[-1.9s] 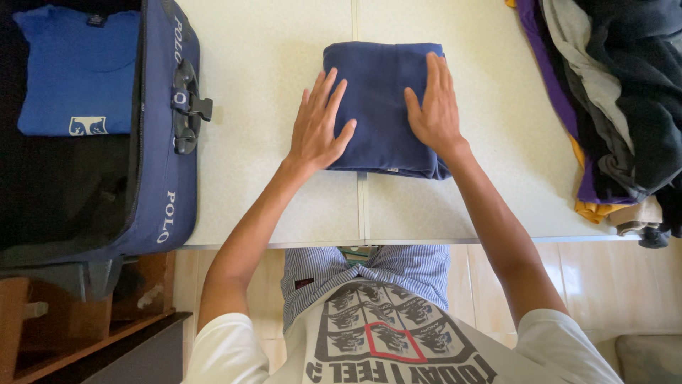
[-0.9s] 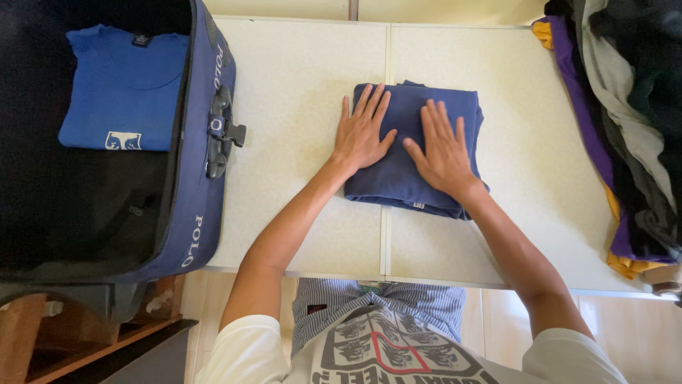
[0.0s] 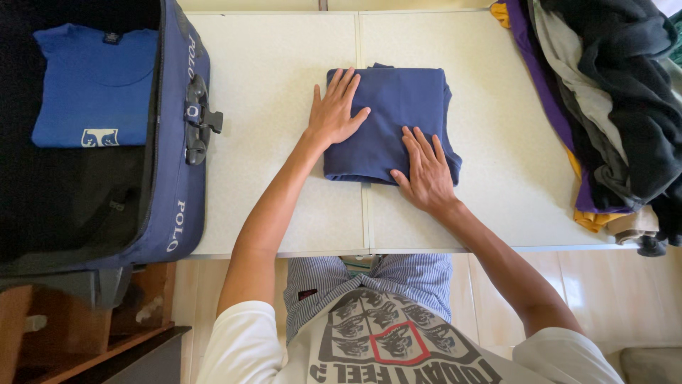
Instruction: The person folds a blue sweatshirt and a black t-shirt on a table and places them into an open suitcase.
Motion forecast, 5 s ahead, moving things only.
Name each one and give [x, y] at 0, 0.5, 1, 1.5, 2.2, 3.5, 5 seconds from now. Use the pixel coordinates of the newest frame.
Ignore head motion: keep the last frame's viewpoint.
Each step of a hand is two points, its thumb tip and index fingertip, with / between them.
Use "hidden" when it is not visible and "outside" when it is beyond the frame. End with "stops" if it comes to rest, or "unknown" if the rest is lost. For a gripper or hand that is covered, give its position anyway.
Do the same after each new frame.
navy blue sweatshirt: [389, 126] [378, 127] [382, 140] [376, 142] [385, 136] [382, 129] [388, 144]
left hand: [366, 111]/[355, 74] [353, 127]/[331, 92] [349, 179]/[330, 156] [339, 140]/[310, 132] [334, 118]/[324, 117] [349, 122]/[331, 91] [352, 138]/[333, 107]
right hand: [391, 169]/[406, 139] [405, 168]/[408, 146] [442, 127]/[451, 121] [430, 134]/[438, 134] [447, 121]/[449, 115] [391, 123]/[399, 95] [363, 126]/[373, 91]

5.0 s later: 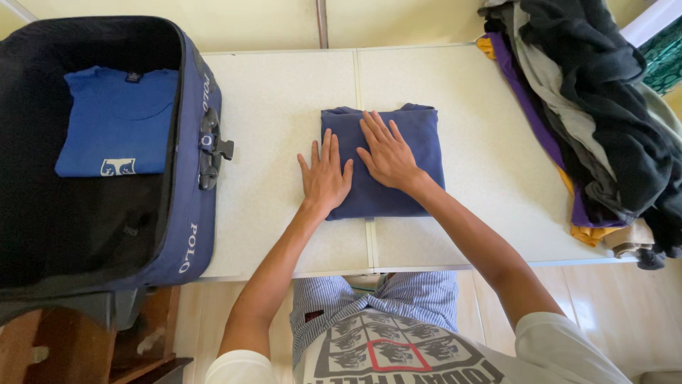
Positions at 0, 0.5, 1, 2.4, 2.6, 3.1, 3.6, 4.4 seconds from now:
left hand: [350, 162]/[332, 134] [350, 163]/[331, 136] [349, 163]/[330, 136] [351, 207]/[341, 171] [349, 205]/[340, 171] [413, 139]/[432, 129] [426, 144]/[441, 142] [426, 137]/[428, 143]
right hand: [360, 150]/[368, 119] [418, 132]/[441, 108] [403, 181]/[412, 147] [429, 192]/[434, 160] [428, 191]/[435, 160] [426, 187]/[447, 157] [432, 185]/[453, 163] [429, 183]/[449, 168]

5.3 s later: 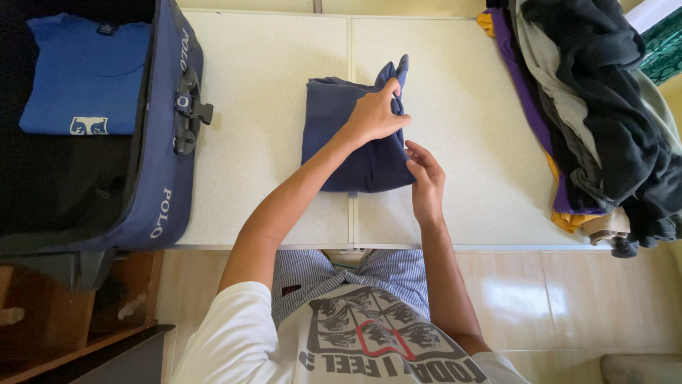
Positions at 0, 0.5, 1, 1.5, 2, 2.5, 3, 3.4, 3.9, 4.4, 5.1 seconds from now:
navy blue sweatshirt: [358, 134] [340, 135] [354, 123] [352, 117] [364, 133] [357, 145] [355, 133] stops
left hand: [404, 118]/[395, 94] [353, 118]/[350, 97] [334, 113]/[339, 89] [321, 112]/[328, 84] [305, 123]/[313, 98] [324, 112]/[299, 91] [342, 134]/[323, 98] [343, 136]/[322, 100] [338, 84]/[312, 67] [314, 84]/[296, 64] [326, 157]/[311, 119]
right hand: [408, 163]/[407, 143] [382, 163]/[375, 160] [378, 148]/[373, 145] [391, 128]/[385, 124] [415, 123]/[406, 125] [406, 131]/[431, 115] [356, 154]/[377, 115] [378, 107]/[404, 83] [380, 104]/[405, 81] [386, 118]/[397, 97] [391, 162]/[402, 126]

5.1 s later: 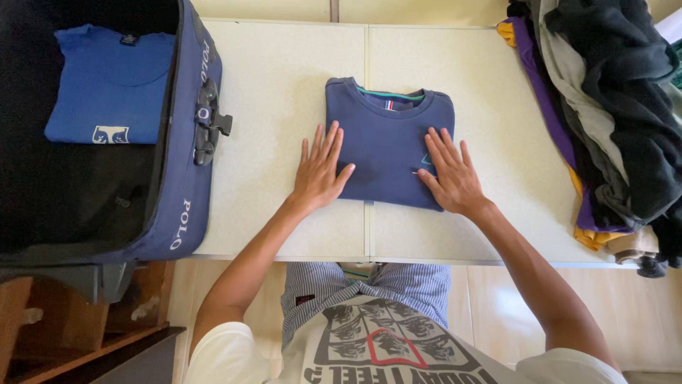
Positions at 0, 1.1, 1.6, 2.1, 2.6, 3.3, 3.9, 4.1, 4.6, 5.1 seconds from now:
left hand: [353, 166]/[338, 128] [336, 145]/[328, 147] [329, 148]/[313, 130] [361, 160]/[343, 125] [360, 162]/[341, 126] [358, 160]/[341, 126] [438, 190]/[436, 151] [419, 193]/[417, 152] [338, 194]/[329, 160] [356, 137]/[340, 107]
right hand: [420, 171]/[431, 134] [440, 148]/[444, 144] [445, 156]/[455, 143] [388, 138]/[419, 108] [385, 116]/[407, 91] [424, 194]/[435, 160] [438, 199]/[448, 169] [440, 200]/[448, 169] [438, 202]/[447, 173] [383, 165]/[404, 130]

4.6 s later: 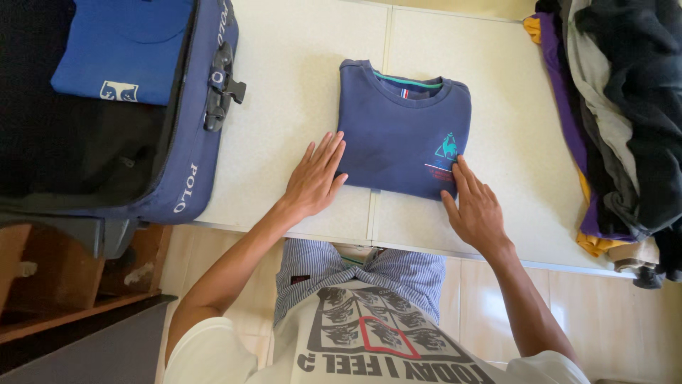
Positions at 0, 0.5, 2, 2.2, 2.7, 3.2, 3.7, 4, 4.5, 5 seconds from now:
navy blue sweatshirt: [403, 132] [403, 132] [403, 132] [403, 132] [403, 132] [403, 132] [403, 132] [384, 153] [375, 155] [376, 151]
left hand: [346, 175]/[341, 139] [370, 119]/[357, 86] [385, 130]/[380, 97] [371, 132]/[363, 96] [353, 135]/[340, 99] [352, 140]/[337, 104] [356, 151]/[342, 115] [358, 157]/[344, 121] [337, 154]/[330, 118] [326, 145]/[330, 114]
right hand: [445, 193]/[458, 165] [395, 150]/[419, 117] [390, 135]/[396, 105] [410, 136]/[424, 106] [428, 142]/[450, 121] [427, 147]/[449, 126] [434, 156]/[454, 133] [436, 162]/[456, 139] [424, 161]/[447, 139] [440, 157]/[451, 132]

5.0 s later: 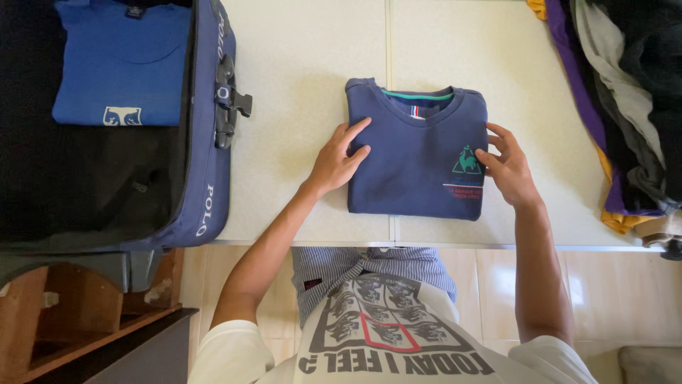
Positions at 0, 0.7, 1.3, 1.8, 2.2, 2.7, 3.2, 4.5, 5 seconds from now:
navy blue sweatshirt: [416, 151] [416, 158] [413, 163] [391, 163] [364, 165] [341, 173] [342, 164] [79, 123] [52, 66]
left hand: [368, 151]/[369, 119] [375, 165]/[373, 127] [372, 176]/[369, 137] [346, 184]/[338, 146] [315, 196]/[301, 156] [291, 216]/[269, 176] [292, 228]/[259, 184] outside outside
right hand: [480, 152]/[488, 125] [483, 157]/[489, 126] [485, 163]/[488, 131] [461, 158]/[461, 125] [433, 154]/[430, 118] [412, 154]/[404, 117] [428, 136]/[415, 92] [139, 93]/[116, 65] [98, 65]/[83, 31]

